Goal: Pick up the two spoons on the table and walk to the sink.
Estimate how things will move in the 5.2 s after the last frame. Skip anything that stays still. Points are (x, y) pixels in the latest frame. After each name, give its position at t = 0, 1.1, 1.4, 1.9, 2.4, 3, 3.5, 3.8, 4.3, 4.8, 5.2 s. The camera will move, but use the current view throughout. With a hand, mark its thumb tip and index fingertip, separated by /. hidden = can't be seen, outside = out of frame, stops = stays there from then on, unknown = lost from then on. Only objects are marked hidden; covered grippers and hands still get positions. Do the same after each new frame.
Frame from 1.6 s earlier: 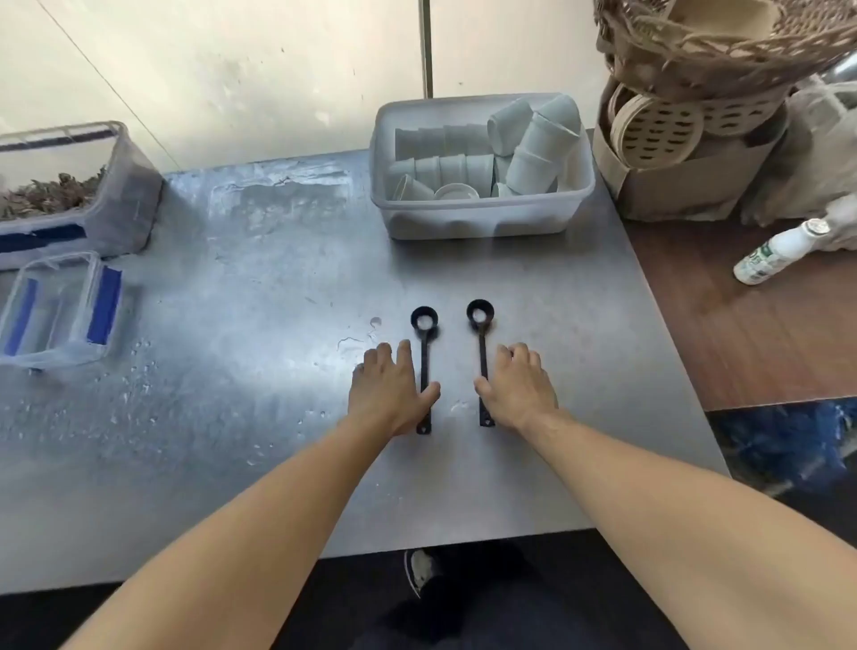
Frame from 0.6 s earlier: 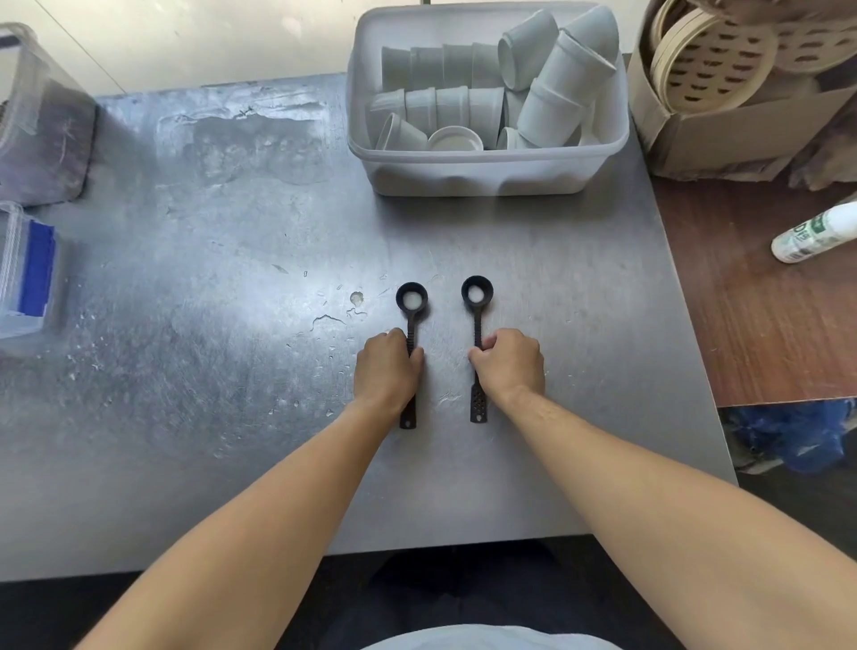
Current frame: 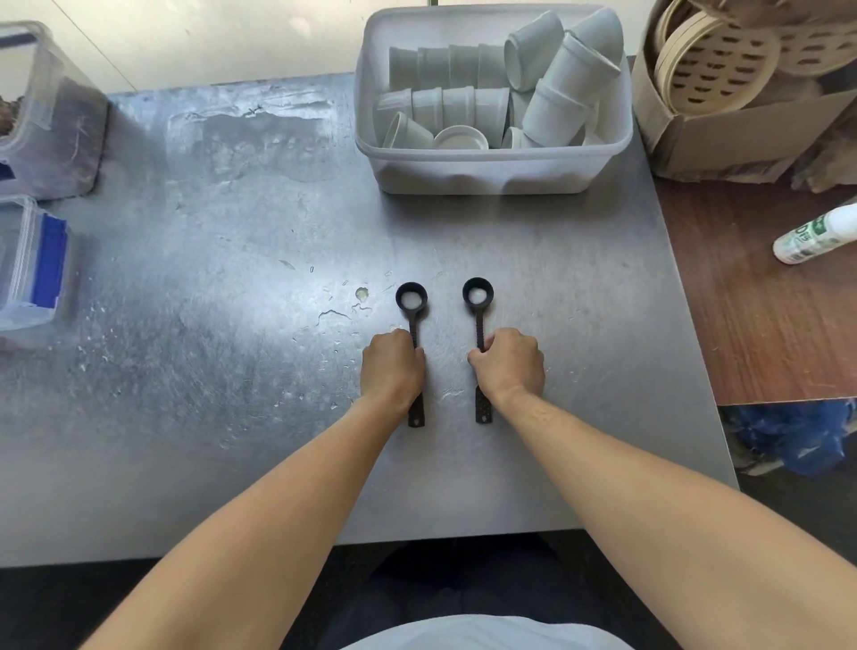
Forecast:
dark long-handled measuring spoon: (414, 350) (305, 416) (218, 501) outside outside outside outside outside outside outside hidden
dark long-handled measuring spoon: (481, 348) (358, 390) (270, 458) (120, 648) outside outside outside outside outside outside hidden
left hand: (411, 348)/(405, 363) (298, 424)/(301, 438) (215, 499)/(222, 511) outside outside outside outside outside outside outside unknown
right hand: (479, 351)/(485, 363) (361, 394)/(366, 403) (286, 452)/(290, 463) (142, 633)/outside outside outside outside outside outside outside unknown

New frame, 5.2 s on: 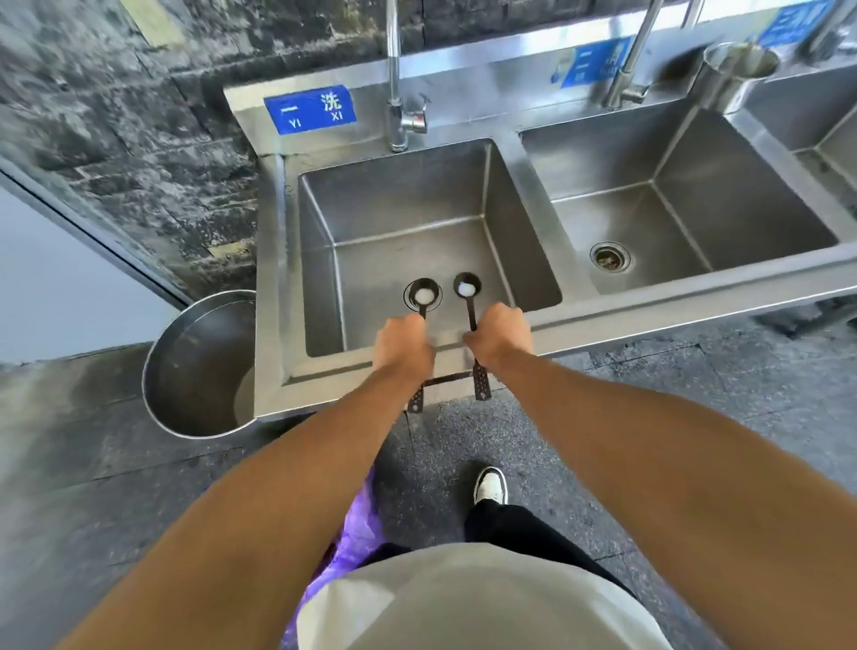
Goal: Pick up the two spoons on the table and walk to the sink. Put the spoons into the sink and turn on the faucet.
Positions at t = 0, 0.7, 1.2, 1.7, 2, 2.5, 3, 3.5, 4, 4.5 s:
dark long-handled measuring spoon: (420, 340) (370, 235) (334, 209) (340, 222) (343, 234) (345, 241) (347, 244) (349, 249) (355, 243) (355, 243)
dark long-handled measuring spoon: (475, 335) (429, 257) (389, 243) (384, 253) (380, 262) (377, 265) (377, 271) stops
left hand: (413, 347)/(414, 349) (367, 265)/(369, 265) (345, 252)/(349, 248) (347, 260)/(352, 262) (349, 266)/(352, 270) (349, 272)/(353, 275) (350, 274)/(354, 277) (353, 280)/(356, 283) (359, 260)/(355, 268) (373, 242)/(362, 239)
right hand: (476, 339)/(484, 341) (430, 257)/(431, 254) (394, 246)/(393, 243) (385, 253)/(388, 257) (384, 263)/(384, 266) (380, 265)/(382, 269) (380, 270)/(382, 274) (378, 274)/(383, 277) (379, 259)/(389, 262) (388, 229)/(403, 219)

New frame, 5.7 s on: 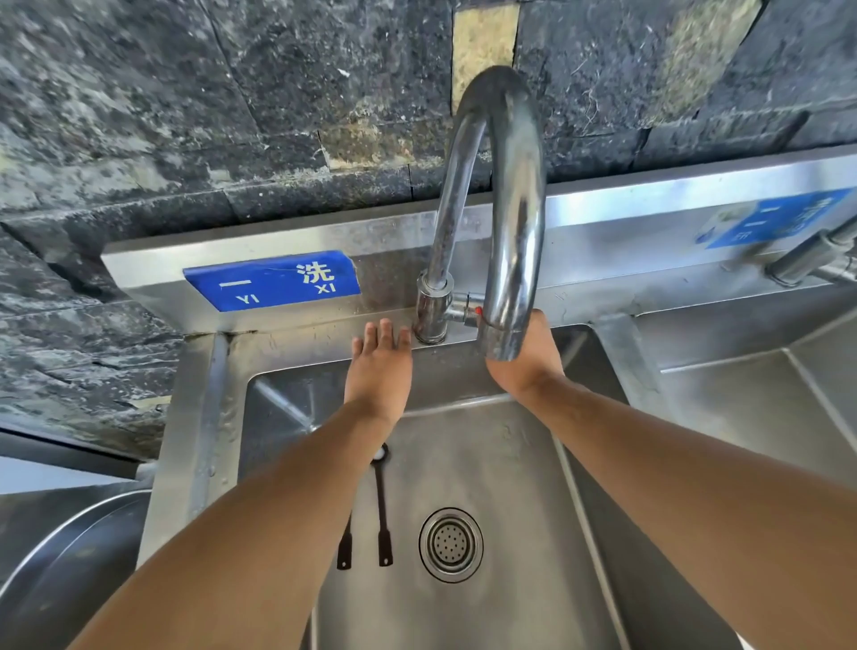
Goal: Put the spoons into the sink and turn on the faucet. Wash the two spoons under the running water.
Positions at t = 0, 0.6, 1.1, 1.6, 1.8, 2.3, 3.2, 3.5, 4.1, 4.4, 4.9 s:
dark long-handled measuring spoon: (382, 505) (382, 505) (382, 505) (382, 505) (382, 505) (382, 505) (379, 497) (381, 496) (393, 504) (411, 511) (423, 515)
left hand: (386, 361)/(395, 322) (381, 356)/(393, 320) (382, 350)/(391, 319) (391, 350)/(387, 336) (397, 360)/(395, 327) (368, 449)/(369, 432) (372, 524)/(374, 529) (377, 528)/(379, 516) (392, 534)/(394, 518) (408, 544)/(412, 522) (430, 545)/(426, 529)

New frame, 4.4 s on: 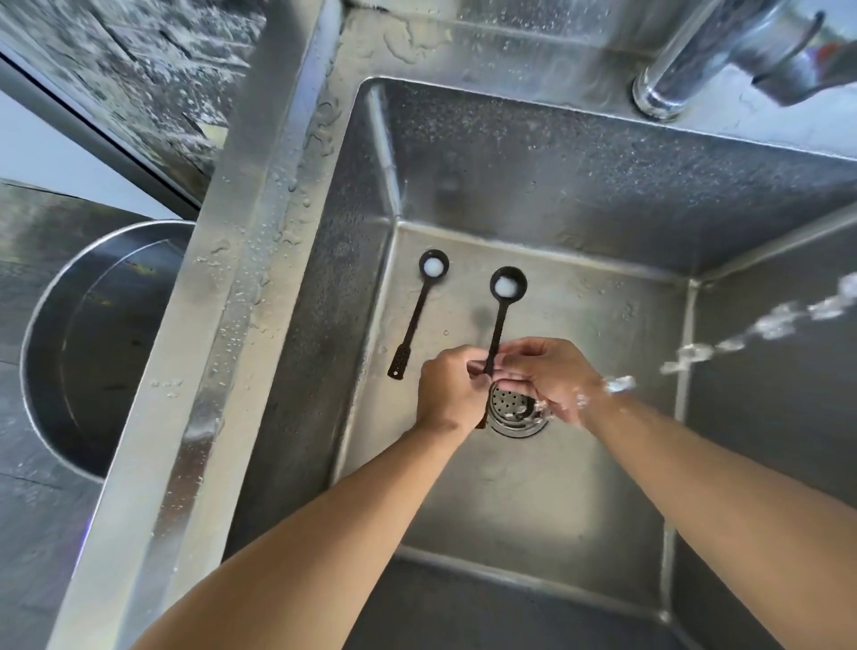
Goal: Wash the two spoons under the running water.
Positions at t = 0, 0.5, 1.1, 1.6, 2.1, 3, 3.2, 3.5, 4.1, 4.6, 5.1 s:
dark long-handled measuring spoon: (494, 347) (518, 354) (536, 402) (544, 479) (546, 484) (568, 478) (567, 475) (549, 479) (535, 483) (547, 466) (546, 457)
left hand: (482, 378)/(495, 358) (522, 388)/(522, 369) (529, 379)/(529, 387) (557, 428)/(556, 459) (522, 399)/(538, 418) (508, 413)/(550, 409) (514, 435)/(561, 398) (563, 400)/(559, 378) (534, 381)/(544, 373) (528, 357)/(549, 372) (535, 403)/(545, 372)
right hand: (496, 366)/(496, 358) (525, 375)/(507, 362) (542, 452)/(526, 426) (556, 460)/(532, 481) (559, 484)/(530, 476) (572, 477)/(549, 487) (564, 475)/(554, 494) (546, 472)/(541, 496) (546, 477)/(531, 483) (552, 481)/(534, 474) (555, 480)/(532, 491)

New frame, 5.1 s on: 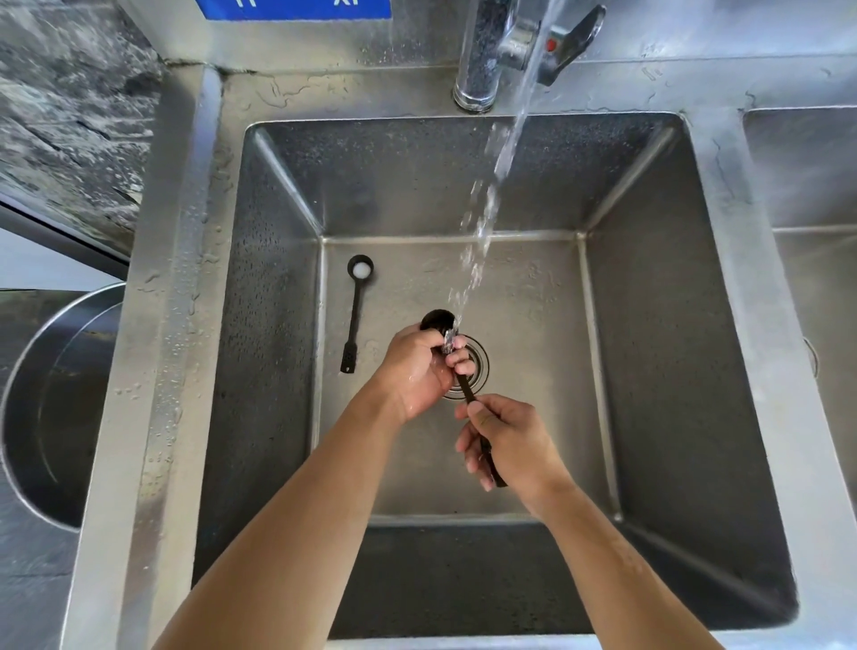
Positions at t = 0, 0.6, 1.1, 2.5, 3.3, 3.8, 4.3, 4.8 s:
dark long-handled measuring spoon: (469, 395) (450, 358) (424, 315) (487, 395) (529, 382) (557, 342) (555, 306) (561, 292)
left hand: (449, 353)/(449, 325) (434, 311)/(453, 328) (440, 321)/(449, 308) (444, 349)/(456, 350) (524, 368)/(527, 355) (554, 330)/(556, 315) (555, 297)/(551, 286) (558, 284)/(561, 277)
right hand: (474, 408)/(458, 421) (457, 372)/(446, 391) (445, 365)/(432, 361) (501, 404)/(484, 408) (546, 392)/(531, 389) (572, 353)/(560, 350) (572, 320)/(562, 318) (573, 310)/(565, 305)

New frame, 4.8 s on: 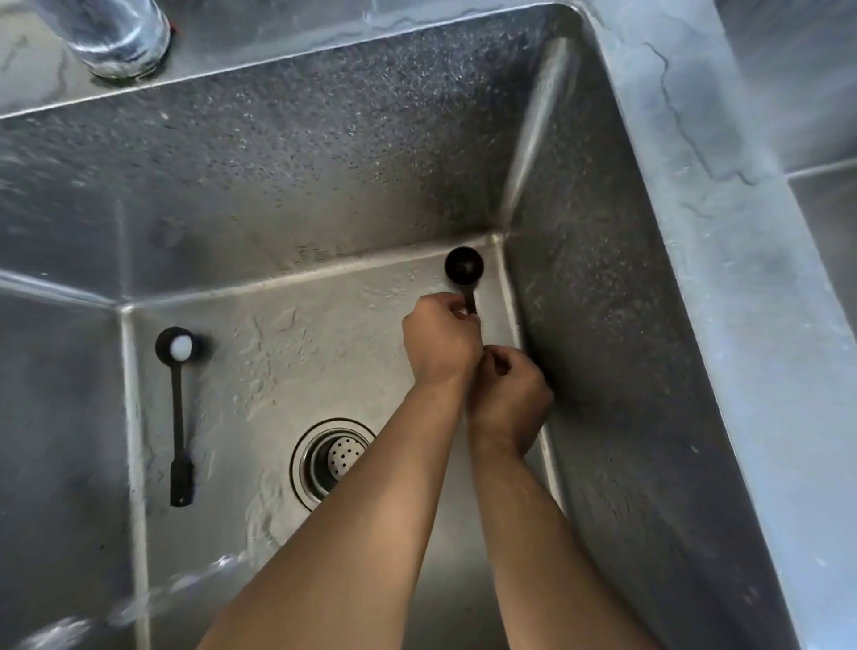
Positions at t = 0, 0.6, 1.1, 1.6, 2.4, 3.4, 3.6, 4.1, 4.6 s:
dark long-handled measuring spoon: (178, 415) (178, 415) (178, 415) (178, 415) (184, 410) (209, 469) (224, 461) (253, 510) (249, 623)
left hand: (466, 318)/(471, 306) (381, 436)/(396, 422) (269, 541)/(282, 548) (168, 502)/(182, 486) (171, 428)/(185, 427) (210, 473)/(185, 473) (219, 481)/(207, 470) (232, 504)/(229, 479) (197, 509)/(269, 548)
right hand: (493, 357)/(483, 348) (421, 388)/(417, 377) (274, 468)/(265, 476) (226, 438)/(219, 433) (189, 404)/(193, 405) (209, 451)/(202, 460) (237, 463)/(194, 489) (250, 559)/(211, 592) outside

